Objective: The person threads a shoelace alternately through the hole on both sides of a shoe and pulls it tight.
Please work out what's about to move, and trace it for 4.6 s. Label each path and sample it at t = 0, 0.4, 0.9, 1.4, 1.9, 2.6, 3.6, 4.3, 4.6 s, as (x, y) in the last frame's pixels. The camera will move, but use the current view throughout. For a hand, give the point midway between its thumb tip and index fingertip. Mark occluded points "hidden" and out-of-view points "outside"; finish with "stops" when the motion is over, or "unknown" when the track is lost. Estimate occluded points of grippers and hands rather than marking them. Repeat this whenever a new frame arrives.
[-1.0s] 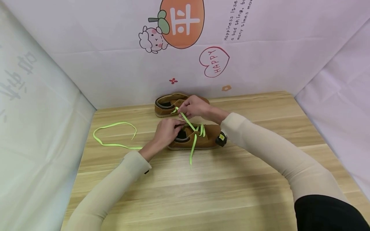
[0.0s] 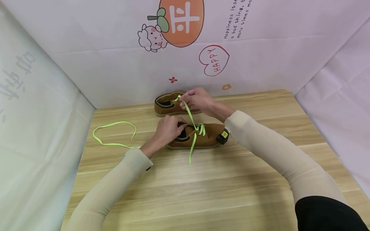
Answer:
right hand: (184, 100) (187, 95) (189, 86) (195, 86) (199, 96) (204, 124) (201, 125) (199, 120) (197, 119)

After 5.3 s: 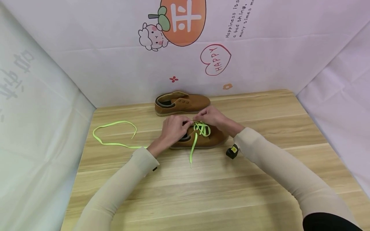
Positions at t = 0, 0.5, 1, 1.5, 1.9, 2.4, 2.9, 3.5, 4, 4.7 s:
brown leather shoe: (198, 137) (198, 137) (198, 136) (199, 136) (198, 135) (198, 136) (198, 135) (199, 135) (198, 136) (213, 126)
neon green shoelace: (201, 130) (201, 129) (200, 128) (200, 128) (200, 128) (200, 128) (200, 128) (200, 128) (201, 128) (217, 119)
left hand: (196, 122) (196, 122) (196, 122) (196, 123) (196, 122) (196, 123) (195, 123) (186, 128) (183, 137) (198, 127)
right hand: (198, 119) (200, 111) (210, 100) (225, 94) (233, 93) (230, 104) (230, 109) (224, 122) (218, 135) (234, 124)

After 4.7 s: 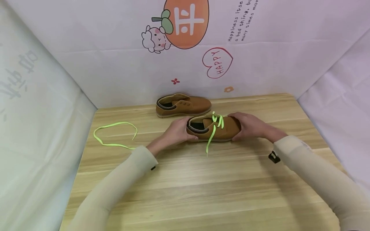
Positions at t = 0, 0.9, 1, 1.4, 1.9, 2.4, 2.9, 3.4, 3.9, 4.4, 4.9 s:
brown leather shoe: (214, 129) (236, 121) (236, 121) (233, 121) (227, 124) stops
neon green shoelace: (217, 121) (240, 114) stops
left hand: (199, 129) (222, 121) (223, 120) (220, 120) (200, 104) (167, 99) (164, 108) (168, 108) (168, 109) (163, 107) (161, 117)
right hand: (234, 127) (254, 121) (255, 121) (254, 121) (234, 102) (208, 100) (207, 107) (204, 108) (202, 111) (201, 108) (205, 113)

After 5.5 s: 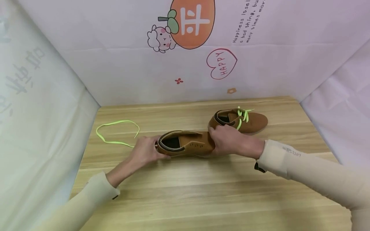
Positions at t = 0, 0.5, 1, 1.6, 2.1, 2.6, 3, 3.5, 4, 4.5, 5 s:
brown leather shoe: (189, 144) (194, 155) (195, 155) (196, 155) (197, 155) (198, 156) (197, 157) (197, 157) (198, 156) stops
neon green shoelace: (110, 132) (110, 132) (110, 132) (110, 132) (110, 132) (110, 132) (110, 132) (111, 131) (114, 131) (121, 135) (135, 137)
left hand: (171, 150) (177, 161) (177, 160) (179, 156) (184, 164) (189, 164) (189, 164) (189, 163) (189, 163) (192, 162) (197, 161)
right hand: (215, 143) (219, 156) (218, 155) (194, 134) (174, 139) (165, 148) (165, 149) (164, 146) (164, 146) (170, 130) (180, 125)

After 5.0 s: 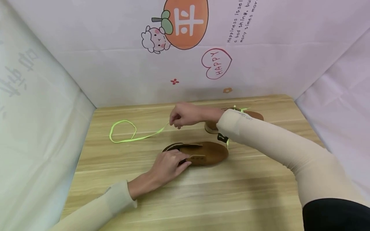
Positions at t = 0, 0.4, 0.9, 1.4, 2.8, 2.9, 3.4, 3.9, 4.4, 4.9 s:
neon green shoelace: (124, 137) (136, 140) (159, 139) (190, 141) (197, 141) stops
left hand: (194, 161) (198, 160) (201, 160) (201, 160) (201, 160) (201, 160) (201, 160) (202, 161) stops
right hand: (176, 125) (191, 125) (215, 116) (251, 121) (211, 171) (209, 169) (207, 165) stops

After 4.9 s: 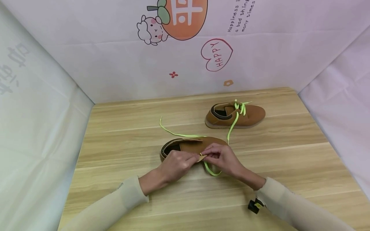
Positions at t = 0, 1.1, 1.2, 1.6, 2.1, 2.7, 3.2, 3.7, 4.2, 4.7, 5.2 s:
neon green shoelace: (198, 136) (199, 136) (199, 136) (207, 147) (208, 145) (210, 137) (211, 133) (216, 129) (209, 129) (209, 132) (208, 135)
left hand: (202, 159) (201, 159) (201, 160) (202, 161) (201, 161) (201, 160) (201, 159) (201, 158) (203, 156) (196, 138) (193, 139)
right hand: (206, 157) (208, 150) (210, 148) (215, 134) (221, 118) (226, 92) (236, 71) (258, 47) (240, 71) (234, 91) (227, 103)

